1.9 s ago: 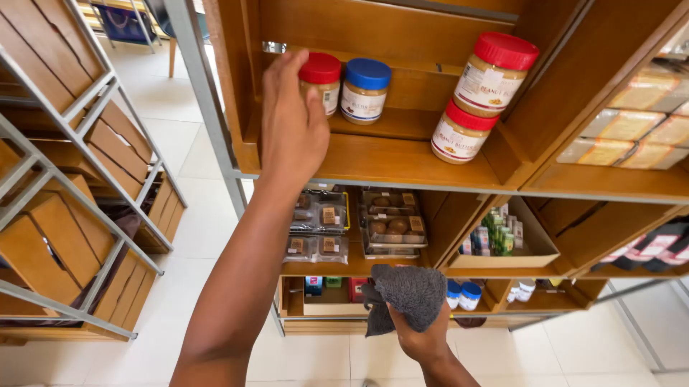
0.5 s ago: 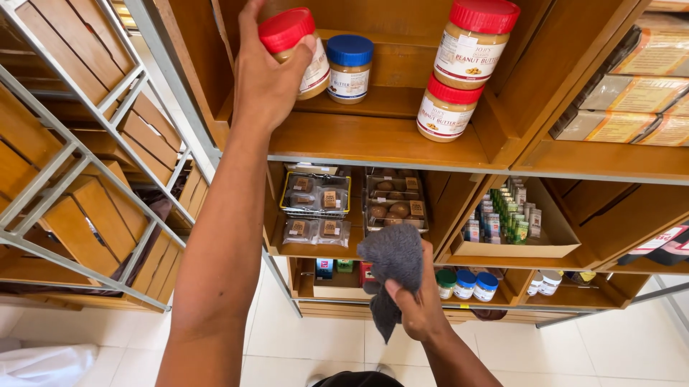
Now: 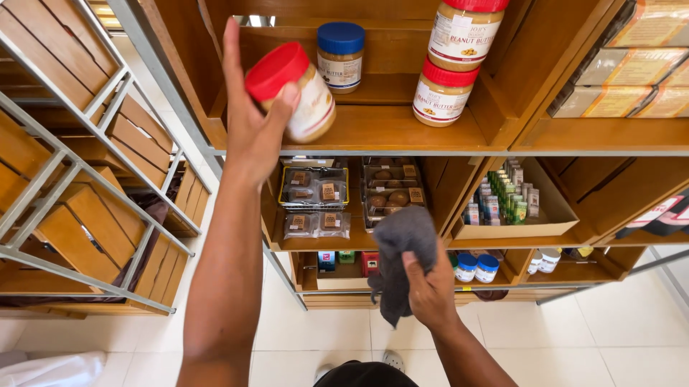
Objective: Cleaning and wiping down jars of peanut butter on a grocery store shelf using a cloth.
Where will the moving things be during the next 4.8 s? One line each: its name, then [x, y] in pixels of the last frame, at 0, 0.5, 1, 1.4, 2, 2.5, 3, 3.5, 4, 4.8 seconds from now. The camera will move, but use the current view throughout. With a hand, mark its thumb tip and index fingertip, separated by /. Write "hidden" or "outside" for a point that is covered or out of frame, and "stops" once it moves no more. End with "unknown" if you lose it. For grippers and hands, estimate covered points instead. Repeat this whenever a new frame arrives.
red-lidded peanut butter jar: [292, 92] [363, 247] [388, 277] [431, 301] [463, 301] [476, 311] [444, 312] [397, 286] [396, 279] [432, 281]
dark gray cloth: [403, 253] [408, 255] [451, 269] [462, 267] [499, 332] [528, 335] [481, 300] [430, 276] [437, 267] [434, 324]
left hand: [297, 91]/[227, 30] [375, 270]/[368, 218] [400, 313]/[382, 245] [442, 337]/[423, 269] [490, 355]/[461, 282] [475, 319]/[437, 270] [435, 307]/[430, 271] [391, 286]/[389, 251] [399, 286]/[386, 238] [462, 308]/[414, 246]
right hand: [408, 256]/[404, 238] [405, 289]/[408, 243] [444, 296]/[464, 272] [470, 260]/[464, 247] [496, 335]/[503, 300] [503, 340]/[523, 298] [466, 298]/[479, 263] [436, 269]/[442, 246] [438, 275]/[447, 247] [448, 269]/[426, 259]

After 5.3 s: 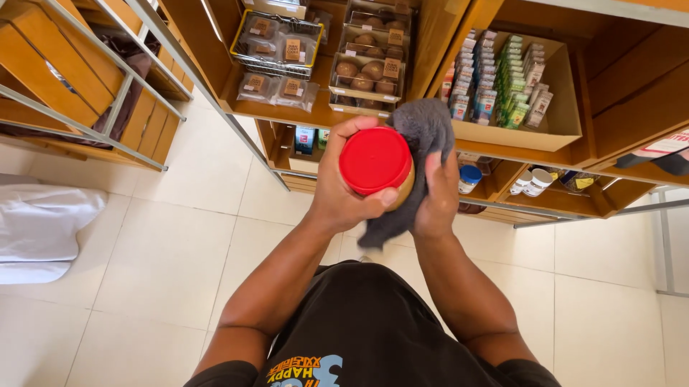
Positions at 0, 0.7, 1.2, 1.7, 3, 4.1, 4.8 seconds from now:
red-lidded peanut butter jar: [377, 167] [401, 181] [363, 195] [290, 124] [265, 118] [269, 52] outside
dark gray cloth: [418, 156] [460, 191] [390, 169] [342, 218] [321, 122] [333, 157] outside
left hand: [393, 194]/[368, 122] [426, 207]/[396, 145] [382, 226]/[360, 158] [323, 154]/[270, 83] [262, 116]/[260, 73] [302, 89]/outside outside
right hand: [437, 155]/[429, 123] [465, 193]/[473, 168] [405, 159]/[396, 134] [345, 170]/[345, 156] [325, 141]/[341, 110] [361, 70]/[337, 83] outside

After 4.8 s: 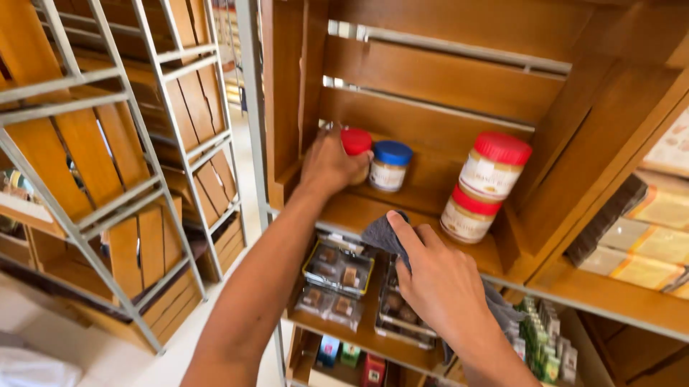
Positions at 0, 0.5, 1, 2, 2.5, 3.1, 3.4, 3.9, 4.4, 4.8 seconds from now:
red-lidded peanut butter jar: [354, 154] [312, 157] [310, 157] [336, 160] [335, 165] [339, 162] stops
dark gray cloth: [388, 234] [375, 216] [380, 214] [376, 237] stops
left hand: [370, 157]/[352, 137] [368, 160]/[335, 126] [376, 162]/[341, 123] [374, 151]/[345, 116] [376, 148]/[349, 124] [376, 146]/[349, 124] [372, 145]/[351, 125] [375, 146]/[348, 124] [367, 143]/[352, 125] [373, 132]/[354, 105]
right hand: [402, 266]/[395, 210] [392, 228]/[381, 195] [396, 232]/[390, 197] [396, 265]/[387, 213] [394, 259]/[390, 208] [395, 259]/[392, 210] stops

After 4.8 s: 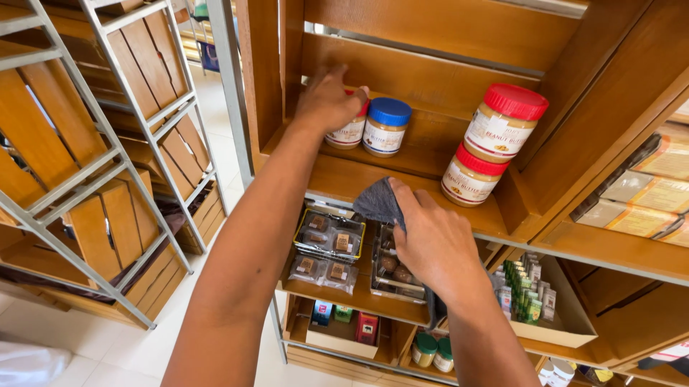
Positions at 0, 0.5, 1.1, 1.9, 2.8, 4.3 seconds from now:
red-lidded peanut butter jar: [348, 120] [326, 116] [326, 116] [326, 116] hidden hidden
blue-lidded peanut butter jar: [385, 127] [384, 127] [391, 128] [419, 217] outside outside
dark gray cloth: [379, 204] [381, 209] [385, 210] [439, 299] outside outside
left hand: [365, 91]/[343, 60] [407, 126]/[379, 89] [410, 134]/[384, 90] [432, 261]/[425, 148] outside/[474, 352] outside/[431, 343]
right hand: [400, 229]/[397, 180] [396, 239]/[397, 184] [398, 239]/[405, 193] [479, 287]/[506, 266] outside outside

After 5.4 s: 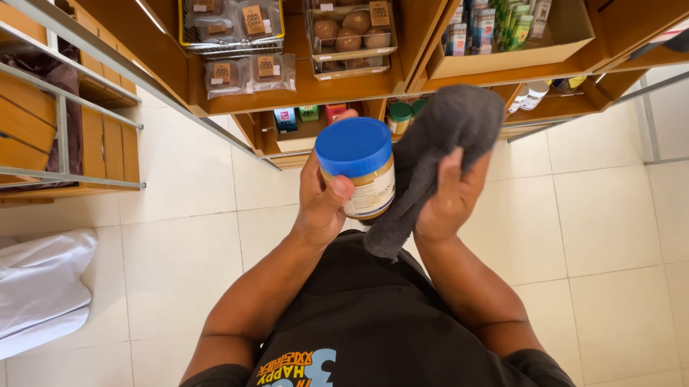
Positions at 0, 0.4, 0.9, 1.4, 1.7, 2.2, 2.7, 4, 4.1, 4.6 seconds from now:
blue-lidded peanut butter jar: [357, 168] [375, 165] [432, 176] [452, 164] [430, 167] [392, 172] [352, 178] outside outside outside
dark gray cloth: [439, 151] [431, 160] [426, 229] [487, 142] [477, 145] [391, 182] [378, 141] outside outside outside
left hand: [340, 184]/[351, 119] [384, 191]/[376, 129] [455, 204]/[407, 138] [448, 190]/[409, 118] [464, 196]/[411, 129] [429, 206]/[423, 153] [369, 205]/[331, 140] outside outside outside
right hand: [456, 154]/[472, 118] [431, 179]/[436, 136] [454, 151]/[423, 147] [502, 156]/[483, 122] [483, 160]/[469, 129] [402, 212]/[394, 169] [380, 124]/[358, 107] outside outside outside

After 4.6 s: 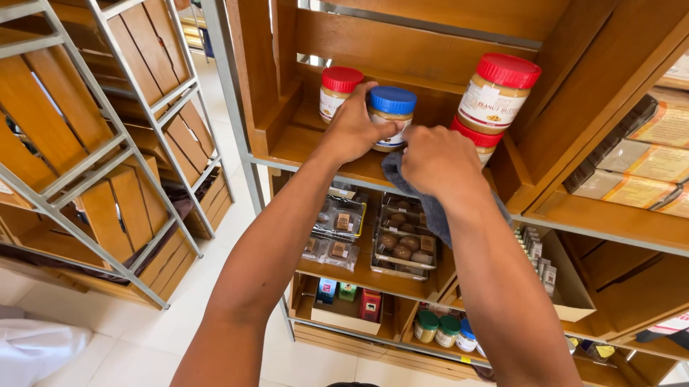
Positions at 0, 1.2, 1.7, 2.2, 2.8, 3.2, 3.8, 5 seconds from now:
blue-lidded peanut butter jar: [390, 117] [374, 106] [387, 102] [382, 99] [385, 98] [385, 98] [385, 98] [365, 96]
dark gray cloth: [420, 193] [415, 198] [409, 166] [405, 163] [403, 158] [403, 158] [402, 159] [388, 199]
left hand: [400, 126]/[371, 83] [374, 75]/[364, 48] [353, 88]/[337, 73] [357, 89]/[329, 59] [353, 109]/[332, 79] [353, 110]/[328, 80] [352, 111]/[328, 82] [348, 85]/[325, 44]
right hand: [416, 158]/[418, 157] [392, 143]/[401, 144] [392, 123]/[404, 117] [385, 126]/[399, 117] [379, 118]/[407, 94] [378, 116]/[407, 93] [378, 117]/[406, 93] [360, 155]/[404, 126]

